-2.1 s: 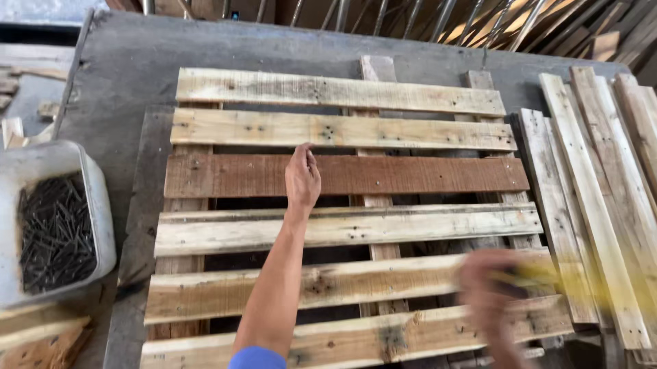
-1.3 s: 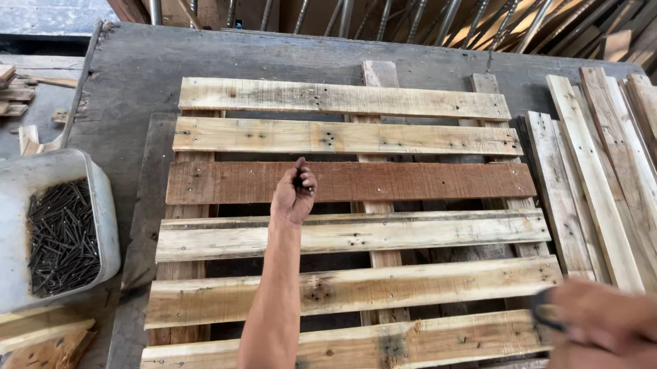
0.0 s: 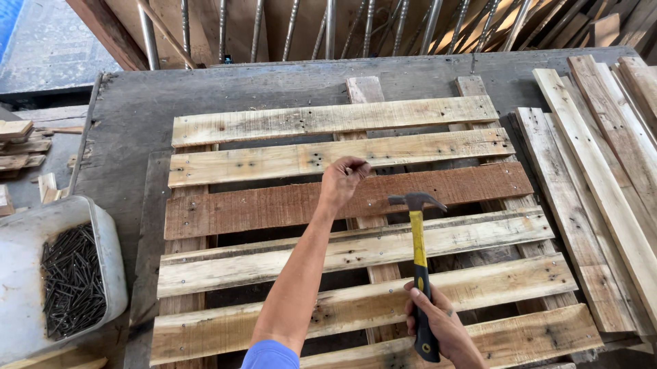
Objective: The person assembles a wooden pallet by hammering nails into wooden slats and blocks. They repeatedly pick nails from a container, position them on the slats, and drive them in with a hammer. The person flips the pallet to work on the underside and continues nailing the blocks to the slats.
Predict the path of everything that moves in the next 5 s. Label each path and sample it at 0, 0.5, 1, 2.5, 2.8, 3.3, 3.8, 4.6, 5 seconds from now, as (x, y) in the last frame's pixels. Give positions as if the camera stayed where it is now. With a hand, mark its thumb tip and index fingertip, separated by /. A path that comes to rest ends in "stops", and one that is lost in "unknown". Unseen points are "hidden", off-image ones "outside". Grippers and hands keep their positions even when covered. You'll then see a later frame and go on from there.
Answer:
claw hammer with yellow and black handle: (419, 261) (428, 247) (411, 220) (405, 225) (416, 234) (418, 236) (417, 239) (409, 196) (402, 195)
small bunch of dark nails: (351, 170) (353, 178) (357, 177) (316, 172) (310, 179) (312, 173) (355, 155) (355, 161) (315, 149)
left hand: (366, 169)/(363, 167) (360, 176)/(362, 174) (360, 178)/(366, 173) (320, 169)/(311, 153) (300, 165)/(301, 161) (304, 154)/(312, 152) (364, 154)/(362, 152) (362, 161)/(365, 157) (314, 144)/(315, 136)
right hand: (416, 289)/(408, 288) (415, 279)/(418, 267) (414, 247)/(411, 242) (406, 248)/(417, 249) (413, 255)/(423, 259) (415, 264)/(423, 266) (412, 266)/(414, 271) (414, 221)/(411, 227) (421, 217)/(420, 216)

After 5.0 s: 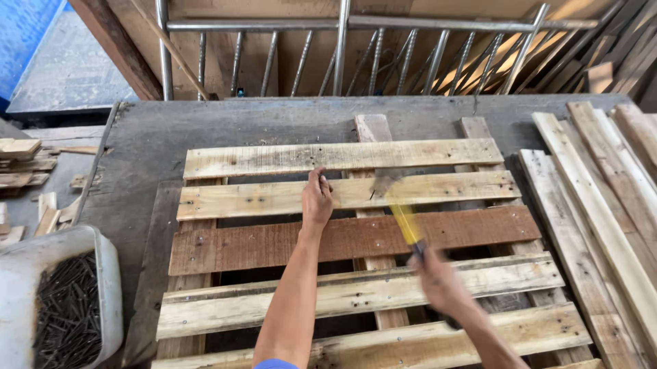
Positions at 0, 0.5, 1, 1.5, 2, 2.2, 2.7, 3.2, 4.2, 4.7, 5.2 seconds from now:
claw hammer with yellow and black handle: (411, 234) (483, 232) (600, 277) (617, 288) (414, 254) (413, 252) (414, 254) (413, 256) (399, 219) (409, 215) (407, 222)
small bunch of dark nails: (323, 183) (322, 184) (320, 184) (320, 185) (329, 182) (331, 182) (346, 182) (359, 182) (359, 181) (326, 169) (327, 171)
left hand: (323, 178)/(323, 170) (321, 177)/(322, 172) (322, 178)/(322, 174) (326, 178)/(323, 176) (322, 168)/(328, 165) (324, 164)/(337, 161) (348, 182)/(339, 168) (364, 188)/(365, 184) (366, 184)/(365, 181) (335, 168)/(329, 163) (333, 165)/(327, 157)
right hand: (431, 258)/(429, 256) (444, 265)/(447, 259) (477, 264)/(480, 258) (496, 261)/(494, 251) (409, 274)/(416, 285) (408, 275)/(415, 287) (406, 277)/(411, 287) (402, 280)/(405, 287) (398, 239)/(405, 251) (407, 231)/(414, 241) (441, 225)/(458, 232)

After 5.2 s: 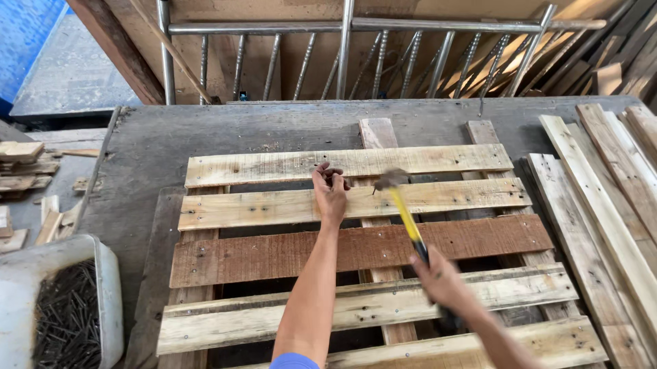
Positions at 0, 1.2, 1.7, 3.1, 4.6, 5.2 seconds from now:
claw hammer with yellow and black handle: (414, 232) (412, 242) (428, 254) (447, 187) (518, 162) (583, 188)
small bunch of dark nails: (332, 178) (330, 181) (341, 185) (366, 169) hidden hidden
left hand: (337, 173)/(332, 164) (334, 174)/(328, 167) (345, 173)/(345, 169) (360, 173)/(365, 166) (314, 188)/(302, 168) (313, 187)/(301, 167)
right hand: (449, 235)/(466, 242) (425, 270)/(423, 279) (429, 276)/(429, 291) (441, 225)/(427, 224) (511, 216)/(485, 218) (509, 215)/(498, 220)

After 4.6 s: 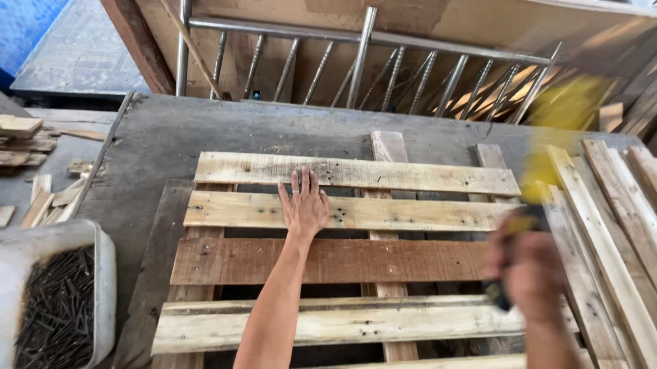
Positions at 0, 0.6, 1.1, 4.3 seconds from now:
claw hammer with yellow and black handle: (534, 190) (600, 223) (546, 195) (412, 248)
left hand: (321, 193)/(310, 171) (320, 192)/(309, 171) (321, 193)/(310, 172) (23, 269)/(44, 265)
right hand: (523, 242)/(495, 241) (523, 241)/(510, 245) (490, 243)/(491, 250) (388, 271)/(398, 289)

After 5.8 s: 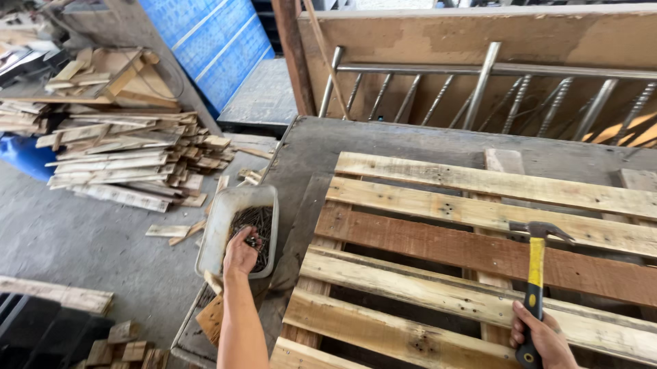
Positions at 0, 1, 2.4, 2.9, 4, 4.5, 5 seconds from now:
claw hammer with yellow and black handle: (535, 282) (533, 285) outside outside outside outside outside
handful of dark nails: (253, 241) (242, 241) outside outside outside outside outside
left hand: (249, 223)/(248, 220) (231, 221)/(237, 221) outside outside outside outside outside
right hand: (517, 304)/(520, 317) (515, 303)/(519, 315) outside outside outside outside outside

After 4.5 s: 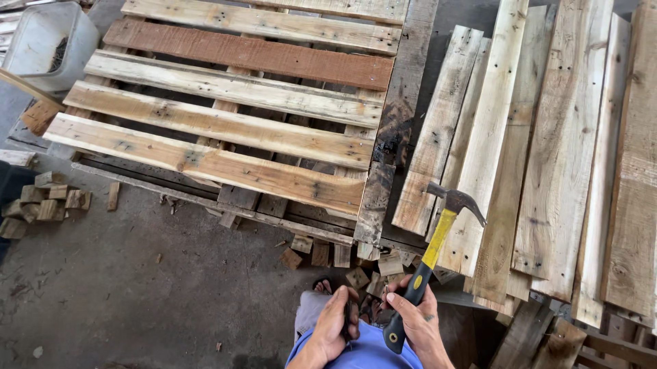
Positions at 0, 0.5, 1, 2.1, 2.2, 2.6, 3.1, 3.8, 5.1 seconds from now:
claw hammer with yellow and black handle: (431, 258) (420, 251) (432, 239) (435, 246) (404, 244) (456, 245) (465, 249) (491, 226) (399, 253)
handful of dark nails: (349, 313) (344, 291) (337, 209) (358, 194) (357, 194) (313, 164) stops
left hand: (345, 288)/(356, 300) (359, 286)/(359, 294) (356, 210)/(357, 206) (359, 194)/(367, 189) (360, 196)/(367, 191) (323, 155)/(327, 151) (317, 154)/(320, 152) stops
right hand: (390, 294)/(403, 283) (378, 286)/(391, 275) (388, 264)/(401, 258) (415, 268)/(422, 265) (405, 263)/(414, 268) (424, 267)/(433, 265) (436, 268)/(444, 263) (481, 256)/(470, 250) (414, 270)/(419, 268)

